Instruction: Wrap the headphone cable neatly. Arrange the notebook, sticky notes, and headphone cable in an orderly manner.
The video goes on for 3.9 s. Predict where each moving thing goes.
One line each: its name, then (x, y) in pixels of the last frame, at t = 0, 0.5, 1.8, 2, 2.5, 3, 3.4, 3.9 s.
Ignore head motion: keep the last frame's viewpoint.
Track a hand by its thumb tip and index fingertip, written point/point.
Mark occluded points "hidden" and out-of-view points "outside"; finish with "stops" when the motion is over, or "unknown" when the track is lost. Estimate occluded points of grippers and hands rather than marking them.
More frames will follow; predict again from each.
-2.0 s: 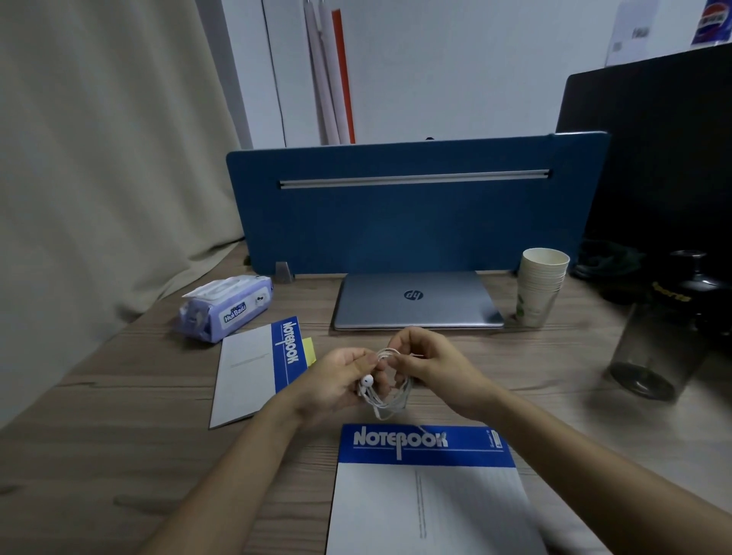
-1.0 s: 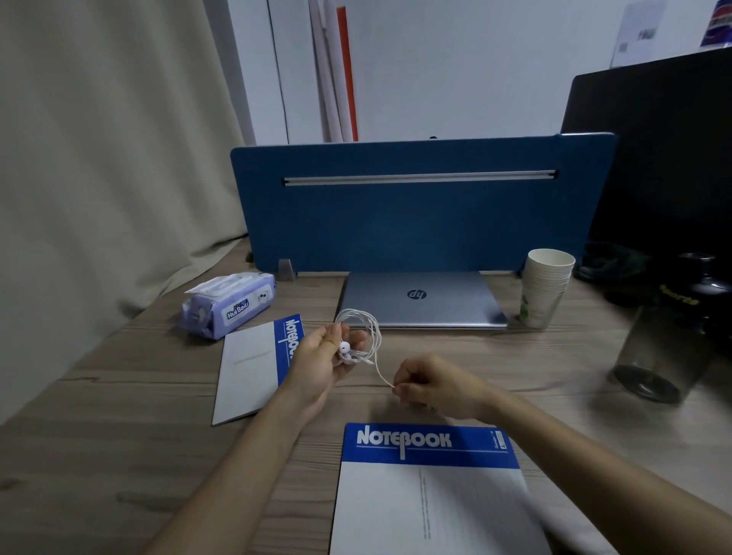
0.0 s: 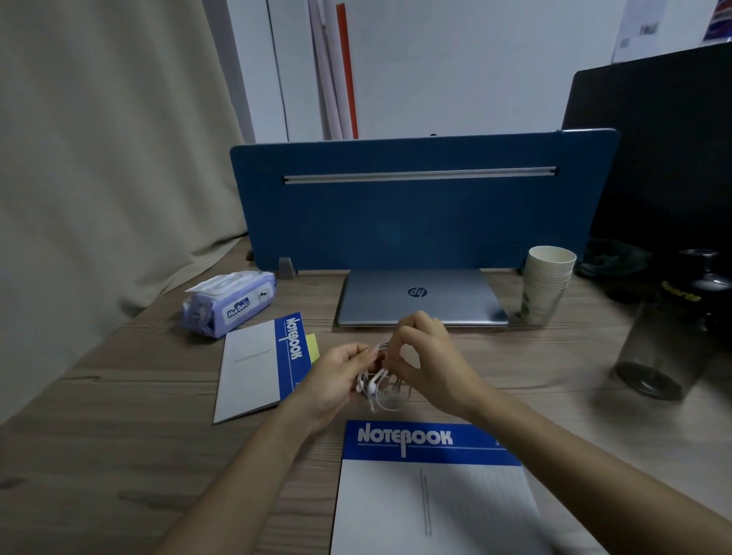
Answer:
white wired earphones: (383, 387) (389, 384) (217, 379) (189, 385) (187, 383) (169, 391) stops
blue and white notebook: (433, 492) (433, 492) (433, 492) (433, 492) (433, 492) (433, 492) (433, 492) (434, 464)
left hand: (375, 347)/(386, 357) (382, 375)/(391, 363) (207, 371)/(213, 367) (176, 378)/(182, 375) (172, 376)/(172, 367) (221, 386)/(228, 370) (375, 441)/(371, 401) (383, 441)/(368, 423)
right hand: (384, 361)/(389, 356) (389, 358)/(388, 359) (231, 363)/(229, 357) (212, 367)/(211, 356) (255, 356)/(249, 353) (318, 376)/(313, 373) (406, 426)/(405, 405) (414, 406)/(418, 396)

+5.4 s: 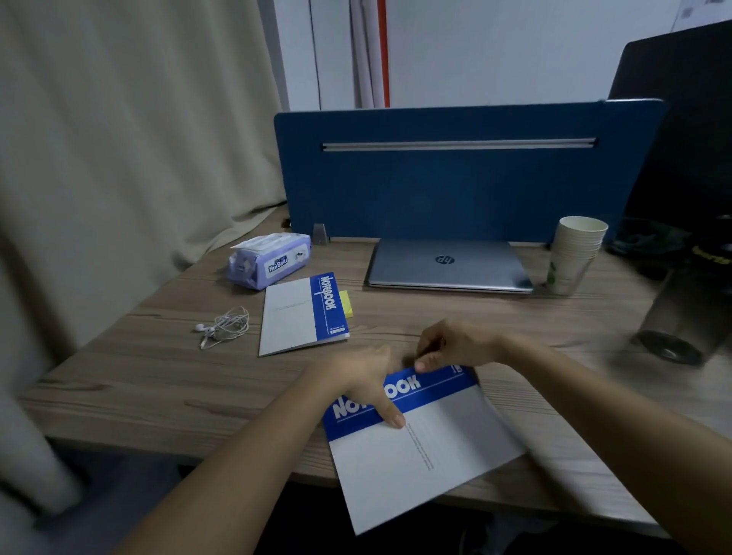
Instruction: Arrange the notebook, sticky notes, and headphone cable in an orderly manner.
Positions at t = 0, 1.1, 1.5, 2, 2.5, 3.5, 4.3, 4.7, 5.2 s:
blue and white notebook: (414, 435) (327, 315) (308, 311) (308, 312) (308, 314) (329, 297) (335, 275) (341, 263) (340, 259)
yellow sticky note pad: (345, 303) (345, 303) (345, 303) (345, 300) (359, 308) (328, 309) (327, 276) (330, 261) (328, 257)
left hand: (402, 420)/(385, 381) (302, 321)/(275, 307) (313, 351)/(289, 309) (310, 351)/(286, 311) (302, 351)/(283, 315) (300, 332)/(298, 313) (302, 302)/(303, 301) (305, 283)/(309, 285) (305, 283)/(310, 271)
right hand: (413, 366)/(418, 358) (363, 318)/(352, 313) (342, 301)/(341, 303) (347, 317)/(329, 286) (365, 327)/(365, 295) (332, 328)/(354, 310) (338, 302)/(353, 289) (337, 284)/(353, 281) (336, 274)/(351, 274)

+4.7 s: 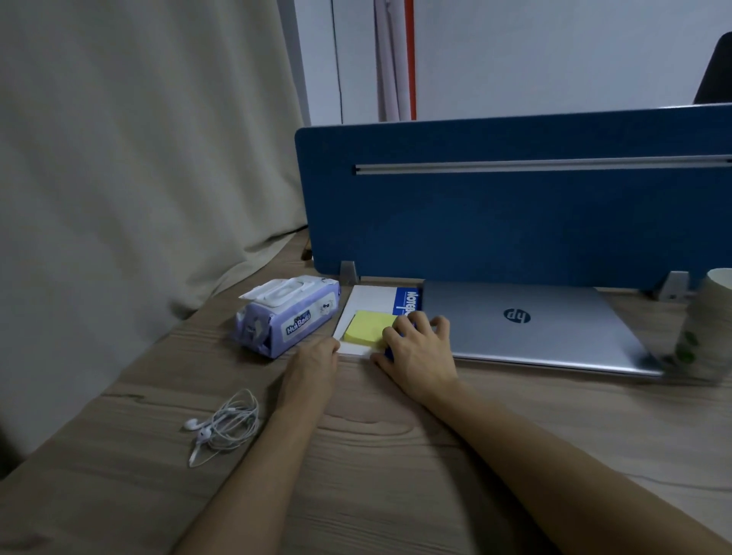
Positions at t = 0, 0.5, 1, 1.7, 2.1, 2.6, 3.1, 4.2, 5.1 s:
white wired earphones: (225, 426) (225, 426) (225, 426) (225, 426) (225, 426) (225, 426) (231, 429) (349, 365) (378, 315)
purple wet wipes pack: (288, 314) (288, 314) (294, 310) (303, 314) (305, 312) (293, 310) stops
left hand: (333, 350)/(338, 350) (334, 351)/(339, 332) (258, 303)/(242, 295) (298, 298)/(299, 283) (307, 306)/(306, 288) (250, 377)/(243, 372) (231, 430)/(225, 415) (331, 354)/(338, 359) (368, 311)/(366, 296)
right hand: (375, 351)/(396, 345) (375, 339)/(394, 336) (331, 303)/(329, 289) (326, 290)/(325, 279) (336, 301)/(330, 284) (290, 365)/(295, 371) (233, 427)/(254, 413) (364, 356)/(362, 355) (392, 310)/(394, 311)

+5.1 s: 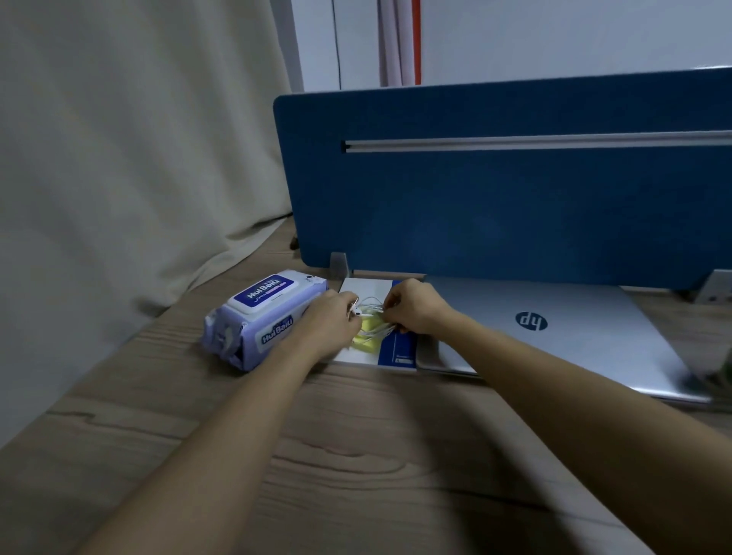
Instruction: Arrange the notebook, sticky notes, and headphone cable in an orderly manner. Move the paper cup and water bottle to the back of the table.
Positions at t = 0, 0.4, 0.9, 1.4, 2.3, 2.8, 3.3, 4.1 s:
stack of white paper cups: outside outside outside outside outside outside (694, 282) (675, 269)
left hand: (358, 313)/(356, 295) (349, 311)/(344, 293) (344, 342)/(353, 319) (527, 409)/(527, 375) outside/(724, 329) outside/(703, 300) (713, 322)/(664, 265) (666, 313)/(622, 255)
right hand: (385, 312)/(388, 313) (388, 296)/(394, 309) (471, 318)/(459, 327) (717, 426)/(705, 419) outside outside outside outside

